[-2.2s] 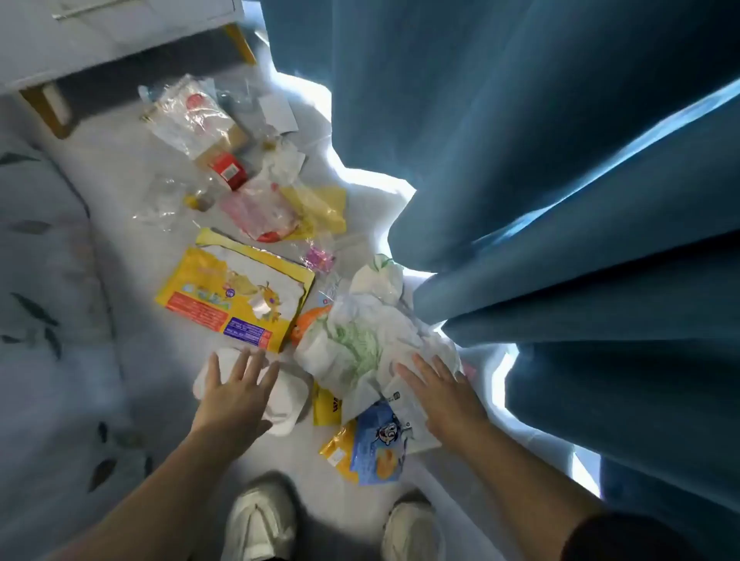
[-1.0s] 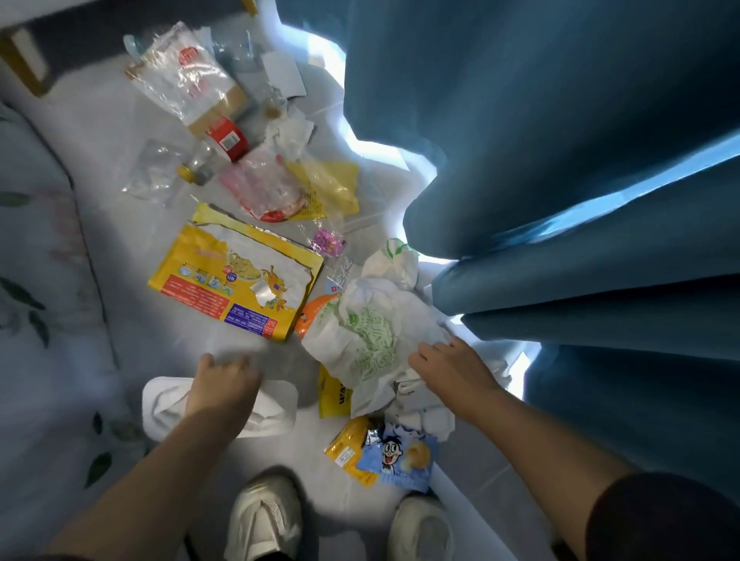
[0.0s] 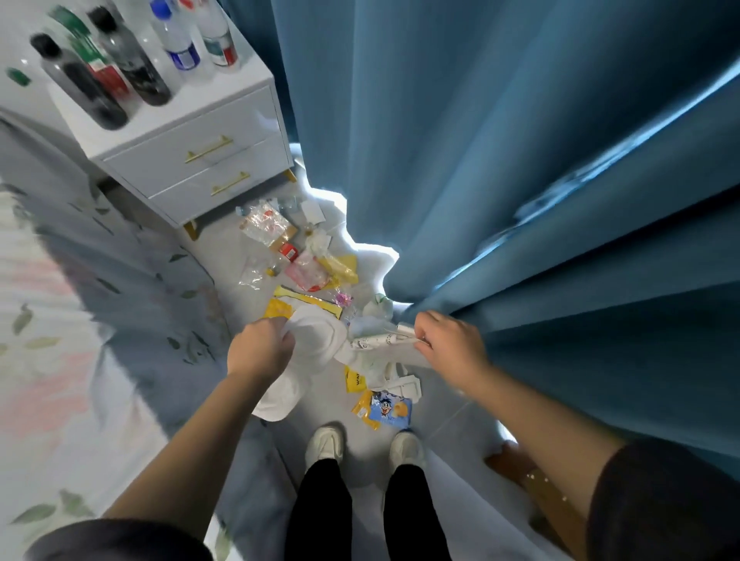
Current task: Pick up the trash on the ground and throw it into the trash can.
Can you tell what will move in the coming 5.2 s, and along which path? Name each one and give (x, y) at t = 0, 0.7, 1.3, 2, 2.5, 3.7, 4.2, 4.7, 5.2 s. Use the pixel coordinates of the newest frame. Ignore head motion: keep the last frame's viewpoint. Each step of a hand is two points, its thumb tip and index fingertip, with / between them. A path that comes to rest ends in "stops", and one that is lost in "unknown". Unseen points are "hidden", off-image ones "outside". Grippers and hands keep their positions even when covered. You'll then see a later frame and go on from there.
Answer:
white two-compartment tray: (297, 361) (310, 397) outside outside outside outside stops
small white molded packaging piece: (384, 340) (470, 402) outside outside outside outside outside hidden hidden
left hand: (280, 328)/(276, 339) (294, 351)/(286, 377) outside outside outside outside outside outside outside/(562, 503)
right hand: (415, 339)/(424, 336) (539, 415)/(535, 418) outside outside outside outside outside outside outside/(635, 560)

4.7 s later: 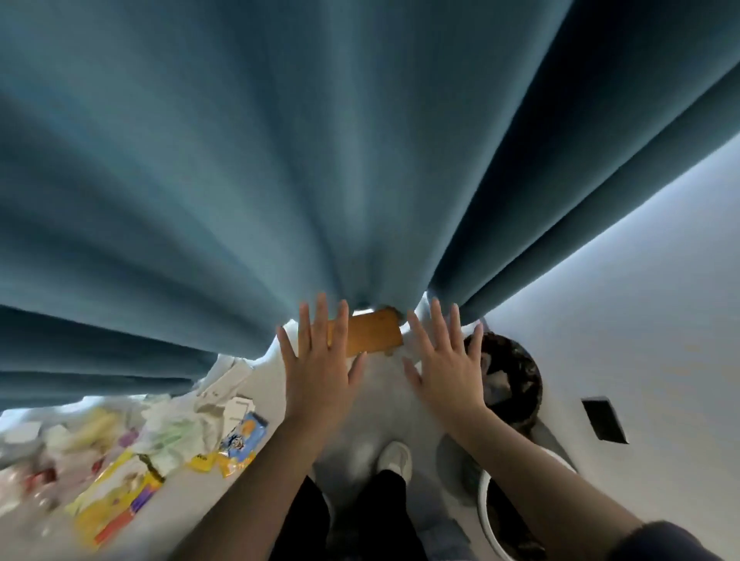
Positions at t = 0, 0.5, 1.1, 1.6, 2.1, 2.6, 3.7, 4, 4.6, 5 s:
white plastic bag with green print: (176, 436) (176, 436) (176, 436) (176, 436) (189, 438) (176, 424) (438, 374) (450, 366) (480, 360) (505, 368)
white wrapper with dark print: hidden hidden (203, 387) (203, 387) (215, 401) (212, 407) (500, 391) (512, 388) (490, 401) (490, 401)
left hand: (362, 348)/(340, 308) (152, 453)/(127, 425) (120, 462)/(95, 452) (163, 431)/(137, 416) (160, 446)/(158, 432) (149, 436)/(150, 430) (413, 355)/(409, 362) (426, 343)/(422, 349) (463, 344)/(459, 350) (485, 355)/(483, 357)
right hand: (400, 354)/(414, 315) (211, 433)/(199, 386) (188, 432)/(166, 404) (210, 399)/(179, 387) (235, 393)/(224, 389) (246, 400)/(231, 399) (517, 394)/(518, 396) (527, 389)/(529, 395) (499, 378)/(526, 359) (529, 379)/(525, 375)

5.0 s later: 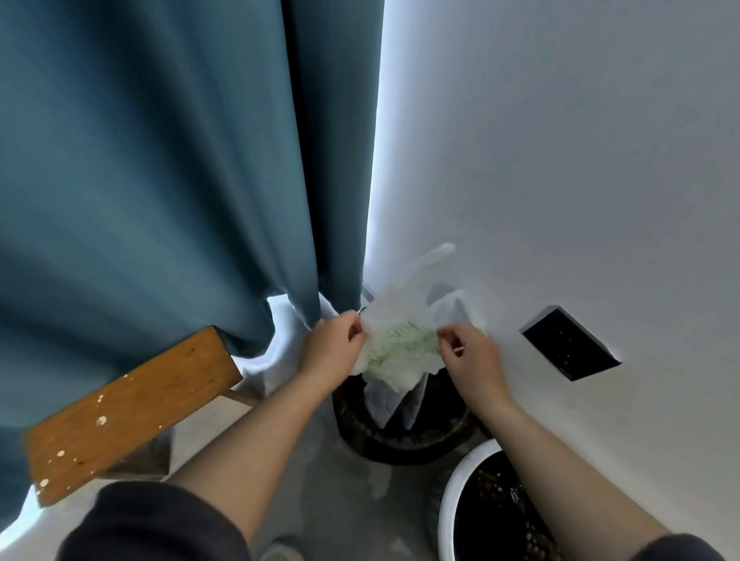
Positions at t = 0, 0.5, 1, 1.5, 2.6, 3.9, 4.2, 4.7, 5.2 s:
white plastic bag with green print: (402, 338) (399, 363) (394, 370) (389, 378) stops
left hand: (363, 329)/(361, 334) (375, 380)/(393, 348) (368, 400)/(380, 369) (360, 397)/(364, 350) outside outside outside outside outside
right hand: (443, 338)/(436, 334) (409, 393)/(402, 371) (398, 406)/(395, 375) (397, 407)/(396, 365) outside outside outside outside outside

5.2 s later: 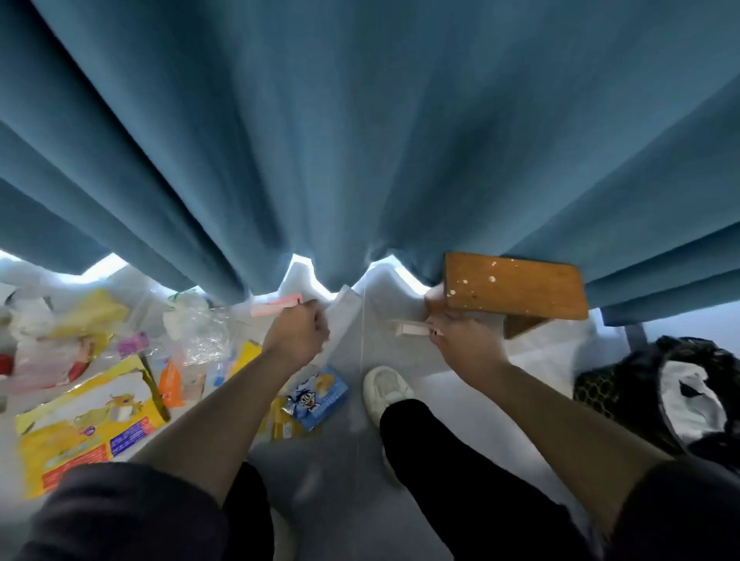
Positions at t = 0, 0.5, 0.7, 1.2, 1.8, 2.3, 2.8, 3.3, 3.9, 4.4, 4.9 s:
translucent white flat wrapper: (336, 323) (623, 349) (711, 364) (728, 386) outside outside hidden hidden hidden hidden hidden
small white rectangular tray: (414, 329) outside outside outside outside outside hidden hidden hidden hidden hidden
yellow WAITU packet: (246, 359) (246, 359) (246, 359) (246, 359) (246, 359) (246, 359) (246, 359) (246, 359) (246, 359) (257, 376) (261, 378)
left hand: (318, 330)/(319, 331) (598, 343)/(606, 346) (675, 360)/(690, 357) (692, 370)/(715, 374) outside (717, 431)/(724, 385) (577, 369)/(567, 315) (299, 407)/(287, 373) (269, 392)/(246, 371) (256, 390)/(228, 372) (239, 380)/(234, 366)
right hand: (430, 326)/(427, 320) (727, 410)/(714, 404) outside outside outside outside (617, 395)/(617, 349) (360, 370)/(344, 347) (324, 394)/(308, 366) (325, 400)/(304, 374) (322, 384)/(317, 372)

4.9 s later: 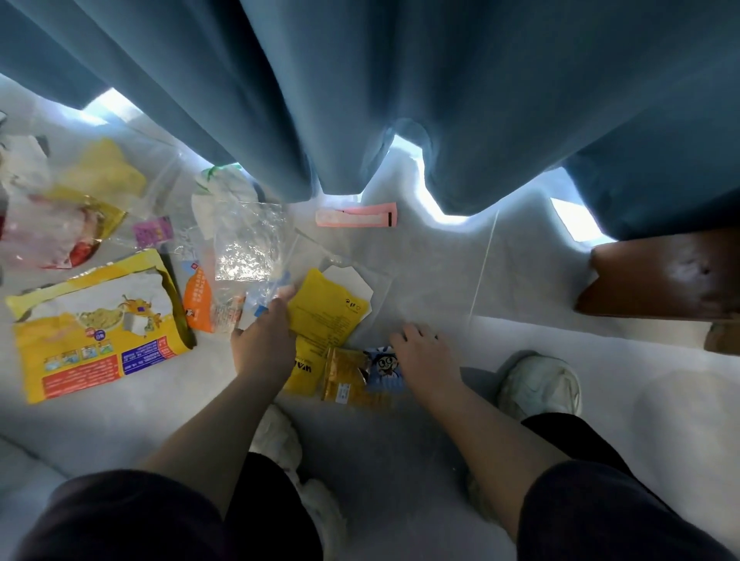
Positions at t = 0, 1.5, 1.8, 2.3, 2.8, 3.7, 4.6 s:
yellow WAITU packet: (318, 327) hidden outside outside outside (659, 419) (659, 419)
blue cartoon snack packet: (385, 368) outside outside (564, 409) stops
trash can with black liner: outside outside outside outside outside outside (583, 405)

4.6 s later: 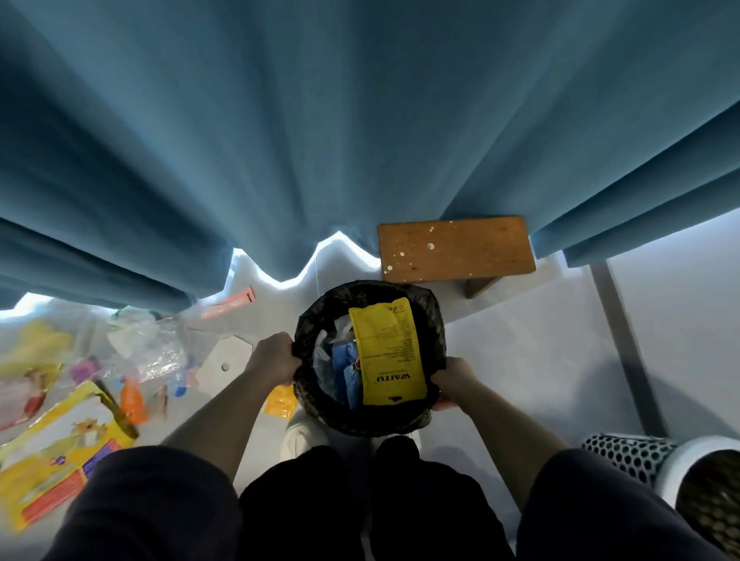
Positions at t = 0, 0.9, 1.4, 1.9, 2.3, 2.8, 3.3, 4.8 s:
white octagonal card in clear wrap: (225, 365) (225, 365) (225, 365) (225, 365) (225, 365) (225, 365) (232, 364) (346, 357)
left hand: (289, 366)/(290, 369) (251, 397)/(227, 351) (83, 525)/(49, 443) (84, 460)/(66, 400) (182, 400)/(171, 373) (231, 373)/(209, 343) (237, 367)/(211, 339) (346, 352)/(331, 318)
right hand: (443, 376)/(429, 377) (373, 397)/(396, 346) (243, 513)/(263, 428) (200, 477)/(188, 416) (246, 420)/(247, 379) (263, 395)/(267, 360) (269, 390)/(275, 360) (410, 368)/(436, 349)

